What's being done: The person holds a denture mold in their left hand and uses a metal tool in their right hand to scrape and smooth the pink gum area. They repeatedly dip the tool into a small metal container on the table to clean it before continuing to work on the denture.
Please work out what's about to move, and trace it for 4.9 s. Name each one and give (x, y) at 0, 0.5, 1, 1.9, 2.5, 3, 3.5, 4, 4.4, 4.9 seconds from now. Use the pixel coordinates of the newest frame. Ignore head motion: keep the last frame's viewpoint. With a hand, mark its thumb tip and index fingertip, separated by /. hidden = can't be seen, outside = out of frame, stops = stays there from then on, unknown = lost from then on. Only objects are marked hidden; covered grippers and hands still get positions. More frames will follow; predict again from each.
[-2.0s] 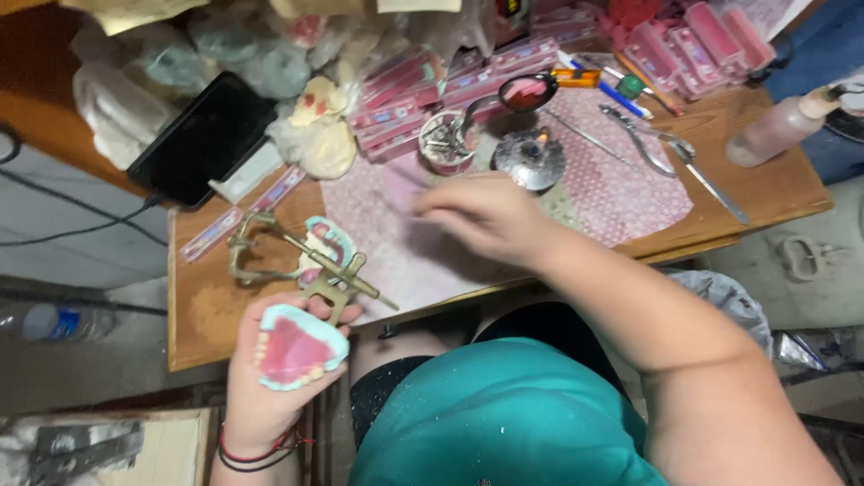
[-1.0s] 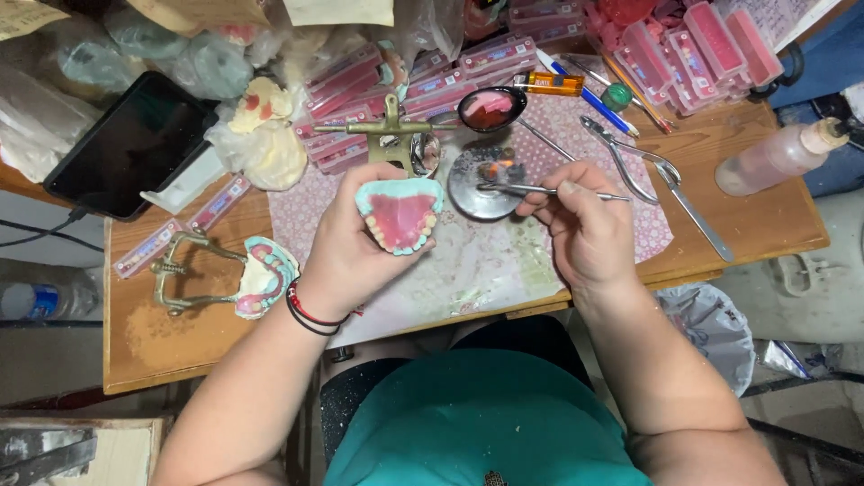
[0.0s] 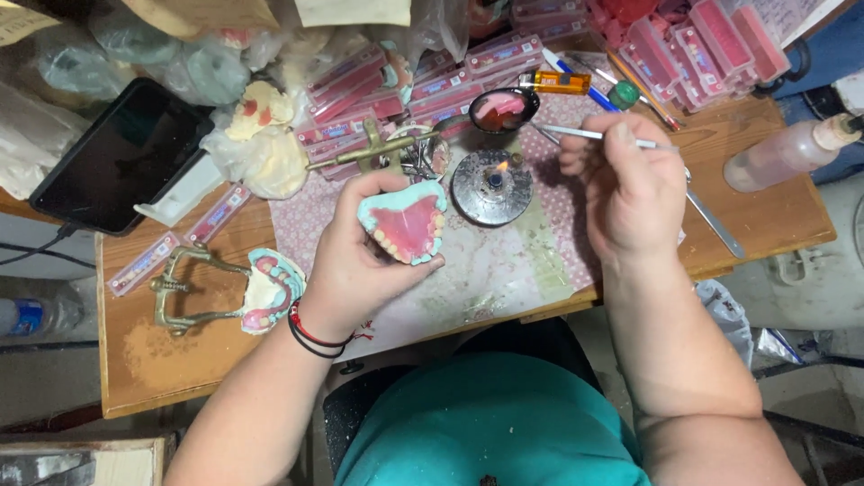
upper denture mold on brass hinge: (404, 221) (409, 229) (416, 234) (412, 235) (415, 236) (418, 237) (414, 239) stops
metal wax spatula: (597, 136) (596, 146) (536, 229) (578, 169) (577, 168) (580, 170) (530, 255) (529, 269) stops
left hand: (437, 258)/(396, 181) (444, 269)/(418, 191) (445, 271)/(419, 200) (443, 277)/(419, 201) (446, 279)/(422, 204) (447, 280)/(425, 207) (445, 285)/(428, 209) (443, 286)/(425, 207) (443, 283)/(422, 205) (444, 279)/(421, 204)
right hand: (621, 125)/(593, 123) (608, 135)/(587, 135) (550, 235)/(530, 225) (581, 152)/(563, 162) (583, 150)/(564, 161) (583, 153)/(565, 163) (542, 268)/(510, 255) (544, 288)/(514, 271) (532, 286)/(504, 274) (530, 292)/(503, 273)

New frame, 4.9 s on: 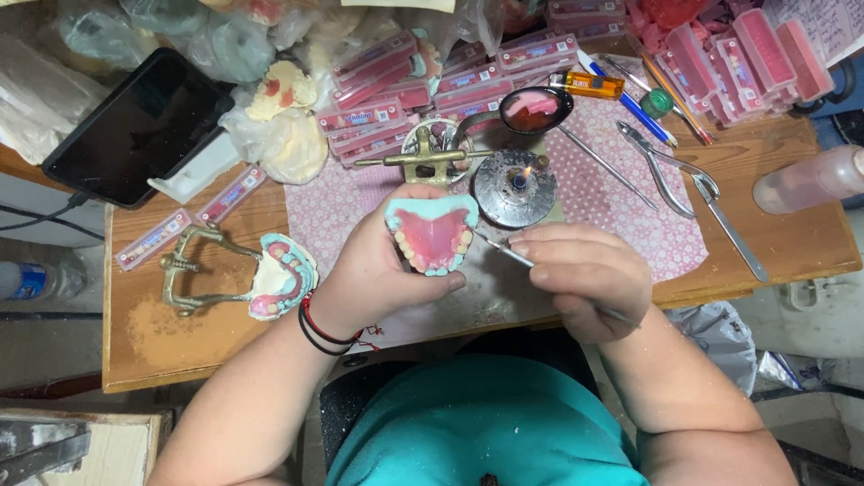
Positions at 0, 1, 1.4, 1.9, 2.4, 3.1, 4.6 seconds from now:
metal wax spatula: (553, 277) (580, 225) (558, 255) (555, 256) (591, 216) (606, 182) (612, 183)
right hand: (557, 301)/(528, 279) (587, 220)/(553, 220) (561, 265)/(532, 251) (566, 273)/(535, 255) (606, 220)/(569, 208) (618, 162)/(589, 172) (628, 164)/(595, 174)

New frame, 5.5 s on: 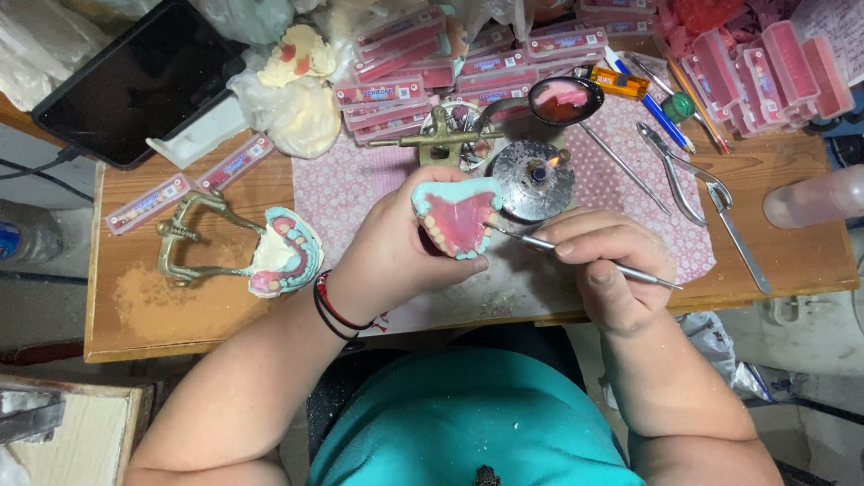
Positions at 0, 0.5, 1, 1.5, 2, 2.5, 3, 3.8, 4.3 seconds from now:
metal wax spatula: (583, 255) (574, 264) (572, 273) (622, 239) (653, 138) (571, 250) (580, 262) (570, 260) (579, 259)
right hand: (598, 270)/(562, 254) (583, 289)/(542, 259) (588, 296)/(544, 271) (643, 260)/(591, 238) (675, 126)/(635, 121) (593, 258)/(556, 245) (599, 273)/(561, 255) (582, 275)/(547, 256) (582, 271)/(549, 251)

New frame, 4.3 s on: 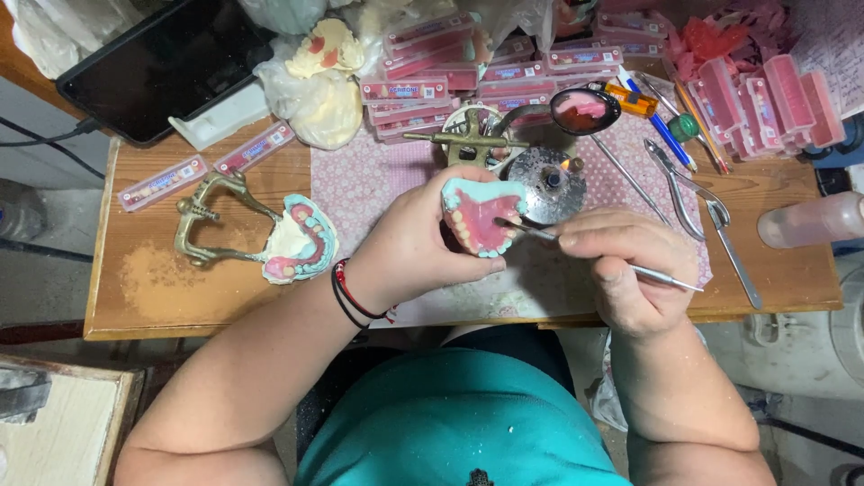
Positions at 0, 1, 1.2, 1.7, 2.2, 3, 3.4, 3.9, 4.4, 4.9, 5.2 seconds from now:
metal wax spatula: (598, 255) (643, 182) (604, 218) (613, 225) (612, 234) (605, 235) (668, 146) (633, 195) (603, 224) (610, 228) (612, 229)
right hand: (602, 265)/(568, 247) (671, 174)/(629, 170) (618, 217)/(585, 211) (627, 230)/(593, 216) (629, 241)/(595, 228) (609, 241)/(572, 220) (687, 131)/(652, 127) (654, 190)/(613, 183) (606, 228)/(575, 214) (620, 230)/(589, 217) (626, 232)/(591, 220)

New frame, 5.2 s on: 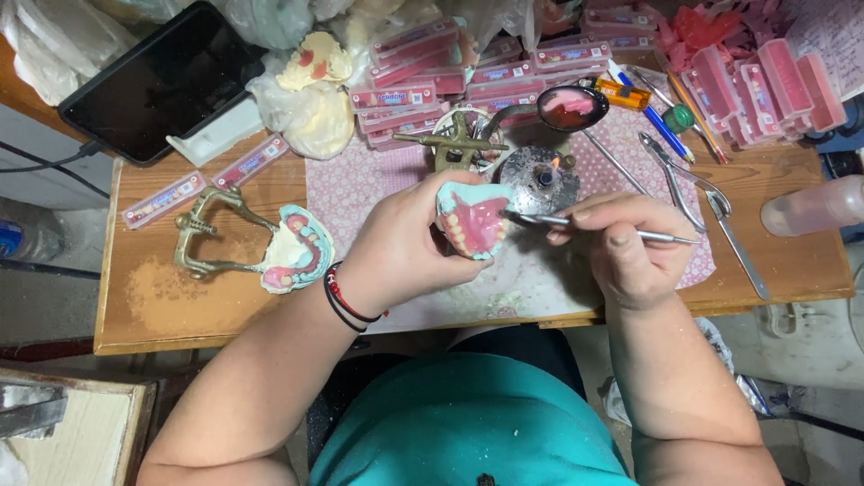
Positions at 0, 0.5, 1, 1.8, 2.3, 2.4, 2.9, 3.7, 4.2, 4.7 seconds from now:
metal wax spatula: (598, 228) (621, 211) (660, 150) (598, 220) (594, 247) (589, 254) (604, 234) (579, 242) (654, 153) (628, 203)
right hand: (611, 230)/(578, 220) (628, 212)/(601, 200) (673, 137)/(643, 135) (611, 226)/(582, 214) (600, 259)/(572, 245) (594, 266)/(566, 251) (620, 251)/(582, 226) (581, 258)/(553, 235) (664, 141)/(637, 137) (642, 205)/(608, 190)

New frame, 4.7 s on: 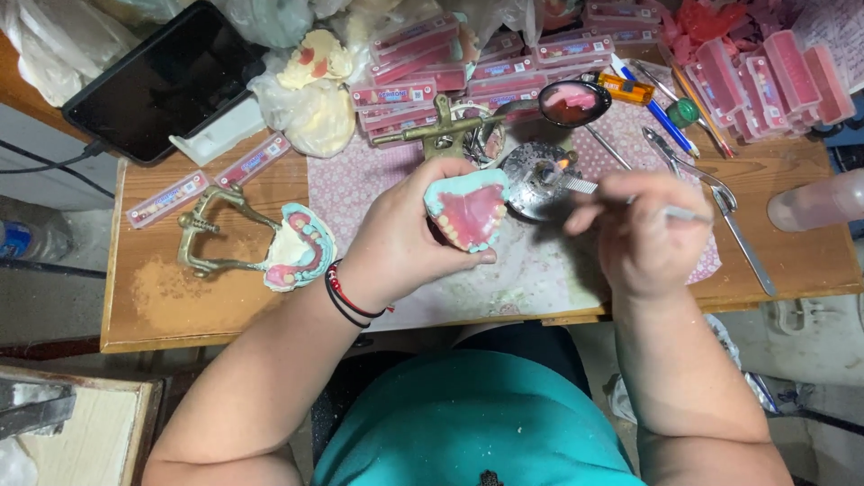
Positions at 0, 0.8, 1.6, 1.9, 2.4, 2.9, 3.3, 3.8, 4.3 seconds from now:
metal wax spatula: (628, 198) (586, 247) (660, 155) (595, 240) (568, 264) (578, 261) (664, 154) (615, 226) (570, 257)
left hand: (491, 264)/(471, 178) (495, 262)/(471, 175) (487, 238)/(477, 165) (486, 240)/(483, 156) (470, 242)/(472, 157) (467, 239)/(473, 156) (486, 248)/(474, 163) (489, 256)/(470, 173) (494, 253)/(469, 172)
right hand: (642, 200)/(608, 186) (593, 259)/(562, 244) (671, 144)/(641, 136) (609, 253)/(574, 234) (579, 281)/(544, 262) (590, 277)/(554, 258) (676, 142)/(647, 138) (627, 231)/(595, 216) (581, 274)/(549, 254)

